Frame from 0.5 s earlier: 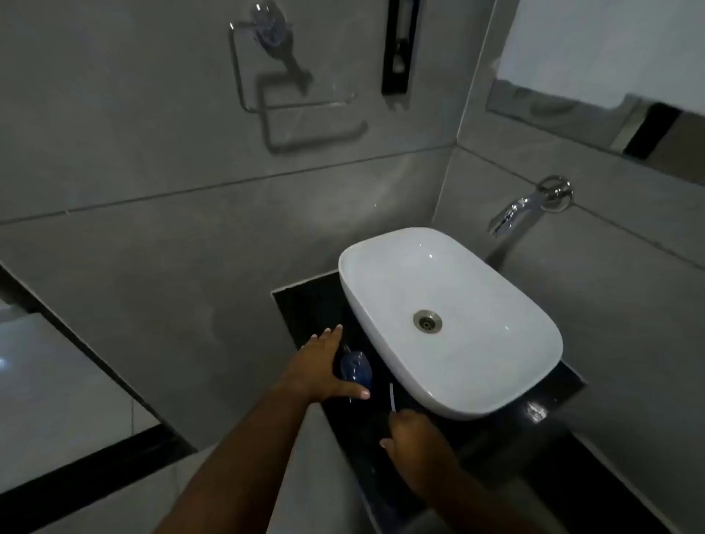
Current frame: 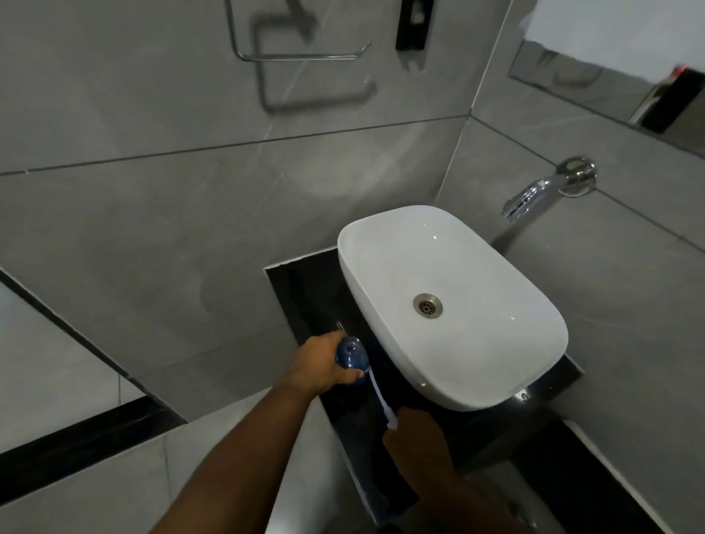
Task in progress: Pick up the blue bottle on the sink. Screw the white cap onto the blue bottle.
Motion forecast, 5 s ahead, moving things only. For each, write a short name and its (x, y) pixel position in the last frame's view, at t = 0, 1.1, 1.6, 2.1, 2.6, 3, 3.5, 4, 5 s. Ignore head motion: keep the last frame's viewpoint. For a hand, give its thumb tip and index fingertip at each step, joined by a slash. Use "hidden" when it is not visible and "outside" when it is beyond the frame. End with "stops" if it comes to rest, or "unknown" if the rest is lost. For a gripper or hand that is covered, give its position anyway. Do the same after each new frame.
blue bottle: (352, 357) (333, 347) (328, 352) stops
white pump cap: (390, 416) (340, 330) (331, 341) (335, 335) stops
left hand: (362, 376)/(347, 343) (354, 368)/(334, 307) stops
right hand: (389, 423)/(395, 422) (334, 334)/(340, 329) (334, 348)/(327, 335) (331, 347)/(337, 325) (333, 349)/(338, 339) (326, 350)/(334, 340) (320, 348)/(334, 341) (322, 343)/(334, 335) (326, 344)/(332, 334)

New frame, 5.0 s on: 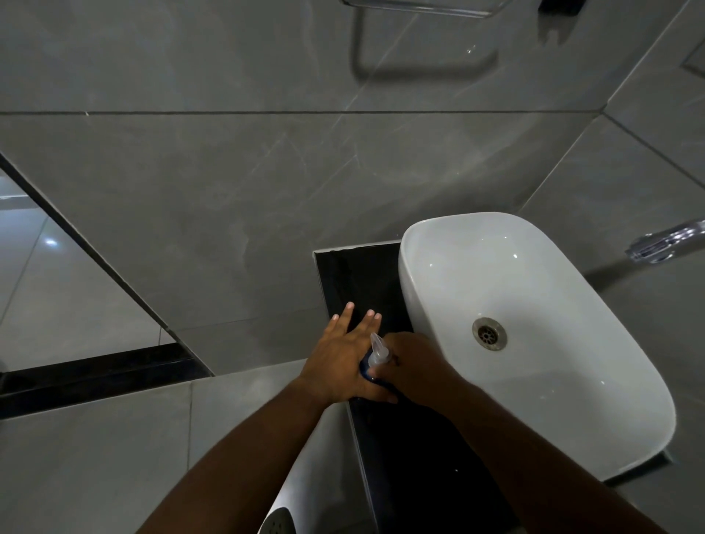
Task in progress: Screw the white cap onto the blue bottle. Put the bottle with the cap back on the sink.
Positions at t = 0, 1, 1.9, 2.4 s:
blue bottle: (370, 368) (375, 367) (361, 350) (331, 248)
white pump cap: (379, 351) (381, 348) (370, 334) (338, 233)
left hand: (396, 396)/(380, 312) (398, 397)/(381, 316) (381, 365)/(365, 321) (342, 264)/(333, 239)
right hand: (370, 363)/(378, 349) (371, 360)/(381, 347) (373, 347)/(369, 349) (337, 249)/(342, 254)

